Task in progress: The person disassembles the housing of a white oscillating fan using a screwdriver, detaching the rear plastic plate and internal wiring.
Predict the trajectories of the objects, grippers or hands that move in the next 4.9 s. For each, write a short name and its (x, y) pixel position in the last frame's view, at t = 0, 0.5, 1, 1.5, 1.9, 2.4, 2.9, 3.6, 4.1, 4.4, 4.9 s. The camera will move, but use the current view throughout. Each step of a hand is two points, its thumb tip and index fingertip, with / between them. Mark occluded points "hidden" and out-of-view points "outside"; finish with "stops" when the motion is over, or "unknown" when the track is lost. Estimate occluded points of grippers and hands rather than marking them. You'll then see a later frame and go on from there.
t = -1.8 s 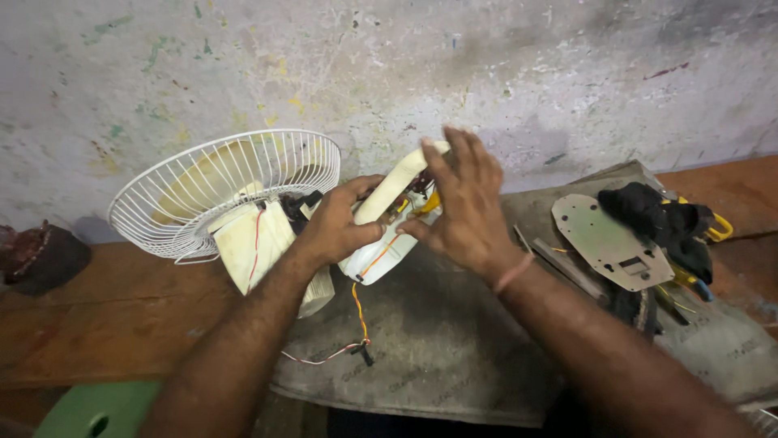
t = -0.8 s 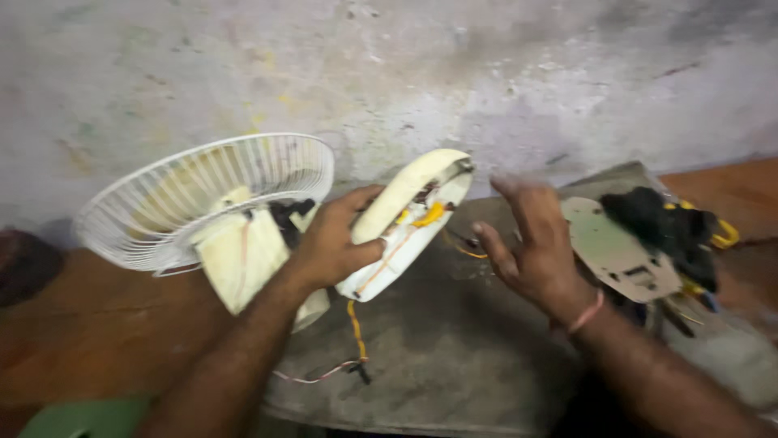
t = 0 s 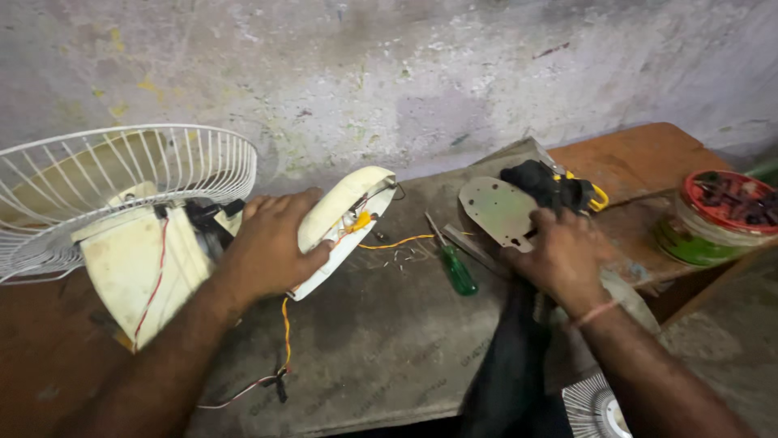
oval metal base plate: (504, 217) (465, 216) (434, 185) (395, 227) (382, 246) (393, 237) (389, 239) (411, 276) (405, 281) (390, 274) (351, 256)
left hand: (329, 244)/(317, 187) (453, 238)/(453, 224) (407, 196)/(407, 185) (373, 256)/(377, 242) (358, 293)/(353, 267) (346, 290)/(350, 274) (360, 303)/(351, 263) (356, 334)/(358, 315) (354, 336)/(354, 323) (336, 344)/(333, 327) (317, 309)/(305, 301)
right hand: (505, 253)/(534, 223) (530, 244)/(468, 239) (455, 264)/(446, 245) (428, 264)/(422, 243) (414, 263)/(405, 257) (421, 256)/(419, 250) (423, 256)/(422, 253) (442, 283)/(405, 228) (439, 293)/(402, 238) (403, 295)/(387, 258) (373, 249)/(376, 225)

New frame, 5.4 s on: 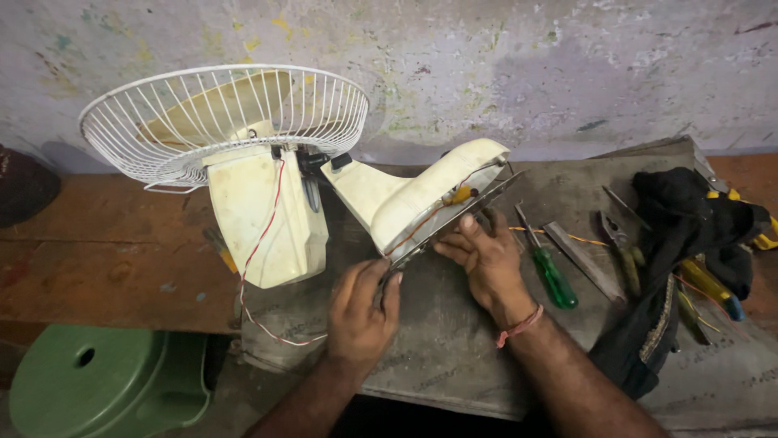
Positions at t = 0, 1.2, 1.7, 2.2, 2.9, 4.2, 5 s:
oval metal base plate: (450, 220) (451, 206) (455, 203) stops
left hand: (395, 278)/(384, 262) (393, 260)/(380, 258) (431, 252)/(402, 168) (424, 252)/(424, 165) (424, 232)/(424, 166) (425, 222)/(424, 163) (416, 241)/(420, 164)
right hand: (468, 219)/(472, 200) (458, 207)/(472, 191) (457, 204)/(473, 190) (461, 204)/(475, 191) (456, 205)/(477, 187) (440, 234)/(437, 210) (433, 232)/(433, 233)

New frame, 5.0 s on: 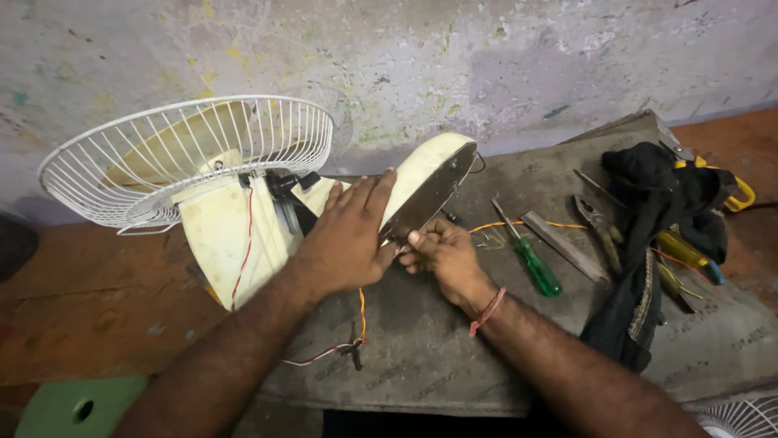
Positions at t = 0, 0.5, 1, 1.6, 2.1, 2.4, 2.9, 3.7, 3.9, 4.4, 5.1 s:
left hand: (392, 247)/(386, 171) (394, 248)/(380, 173) (417, 216)/(383, 183) (416, 210)/(389, 182) (413, 222)/(387, 186) (419, 214)/(390, 181) (415, 213)/(387, 178) (401, 247)/(372, 170) (396, 256)/(370, 181) (401, 247)/(375, 178) (393, 251)/(374, 199)
right hand: (412, 235)/(412, 235) (409, 238)/(409, 233) (411, 232)/(409, 236) (443, 180)/(477, 141) (434, 189)/(481, 140) (439, 190)/(449, 178) (445, 190)/(438, 183) (435, 194)/(435, 179) stops

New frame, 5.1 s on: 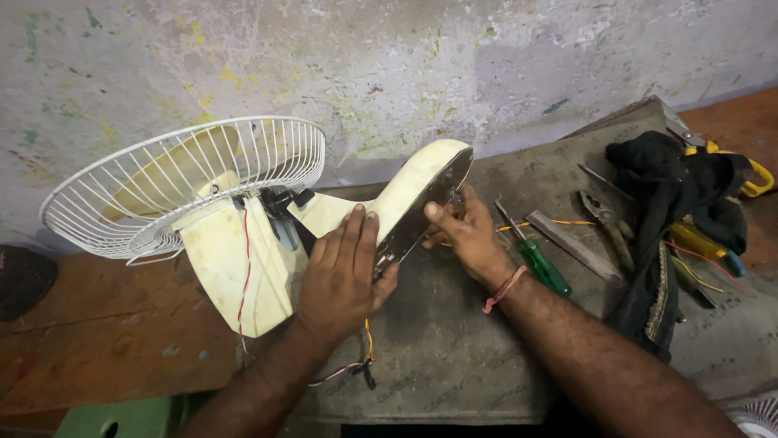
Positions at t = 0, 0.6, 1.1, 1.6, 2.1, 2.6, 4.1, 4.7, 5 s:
oval metal base plate: (421, 209) (420, 209) (422, 209) (423, 216) (421, 221) stops
left hand: (394, 265)/(371, 214) (391, 264)/(370, 213) (412, 252)/(377, 190) (419, 209)/(394, 165) (412, 207)/(392, 163) (416, 204)/(397, 160) (415, 210)/(399, 167) stops
right hand: (430, 207)/(436, 186) (425, 208)/(437, 189) (428, 207)/(438, 189) (458, 207)/(483, 178) (521, 267)/(519, 253) (481, 269)/(484, 257) (390, 245)/(398, 245) (390, 239)/(404, 252) (386, 238)/(395, 241)

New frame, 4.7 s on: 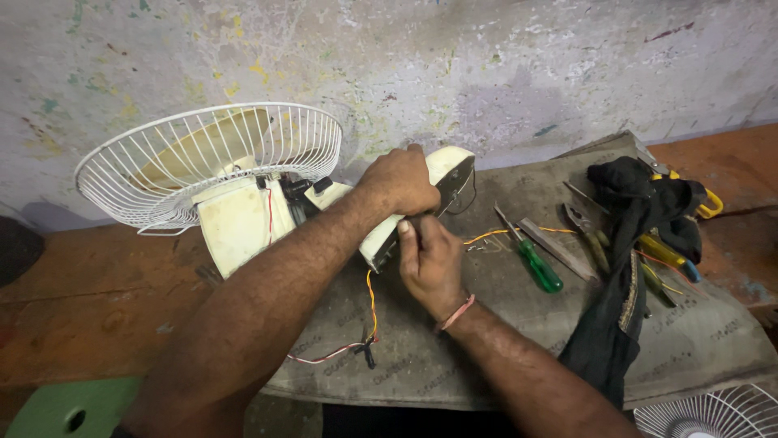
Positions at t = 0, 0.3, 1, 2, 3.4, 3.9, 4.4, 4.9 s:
white oscillating fan: (271, 202) (271, 200) (270, 201) (272, 205) (286, 187) (282, 189) stops
oval metal base plate: (425, 214) (427, 213) (426, 215) (428, 216) (437, 196) (430, 204) (434, 205) (431, 212)
left hand: (425, 201)/(409, 163) (424, 201)/(409, 165) (424, 198)/(409, 162) (425, 199)/(410, 166) (423, 215)/(423, 145) (419, 181)/(413, 154) (435, 200)/(413, 180) (433, 199)/(416, 181)
right hand: (404, 222)/(415, 236) (402, 220)/(408, 224) (403, 224)/(411, 230) (430, 237)/(444, 242) (467, 187)/(467, 177) (465, 186)/(467, 180) (460, 184)/(462, 180) (452, 184)/(458, 183)

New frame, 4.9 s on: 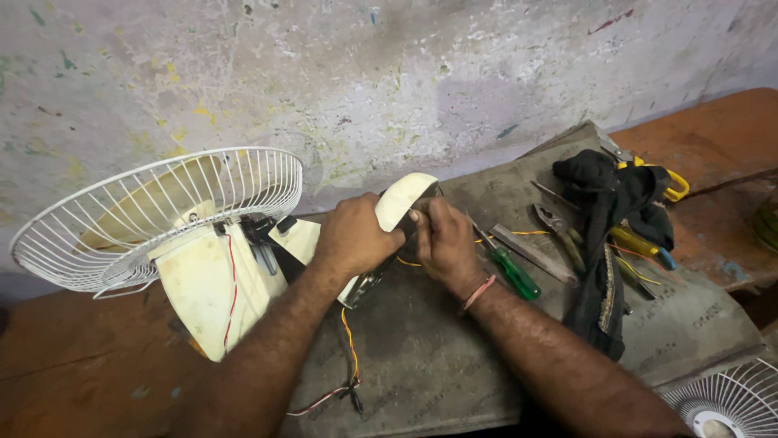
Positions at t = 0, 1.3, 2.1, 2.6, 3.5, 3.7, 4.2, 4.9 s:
right hand: (416, 213)/(422, 210) (412, 216)/(419, 215) (413, 215)/(423, 215) (413, 212)/(423, 218) (414, 223)/(420, 216) (411, 219)/(417, 216) (466, 230)/(466, 224) (463, 248)/(471, 242)

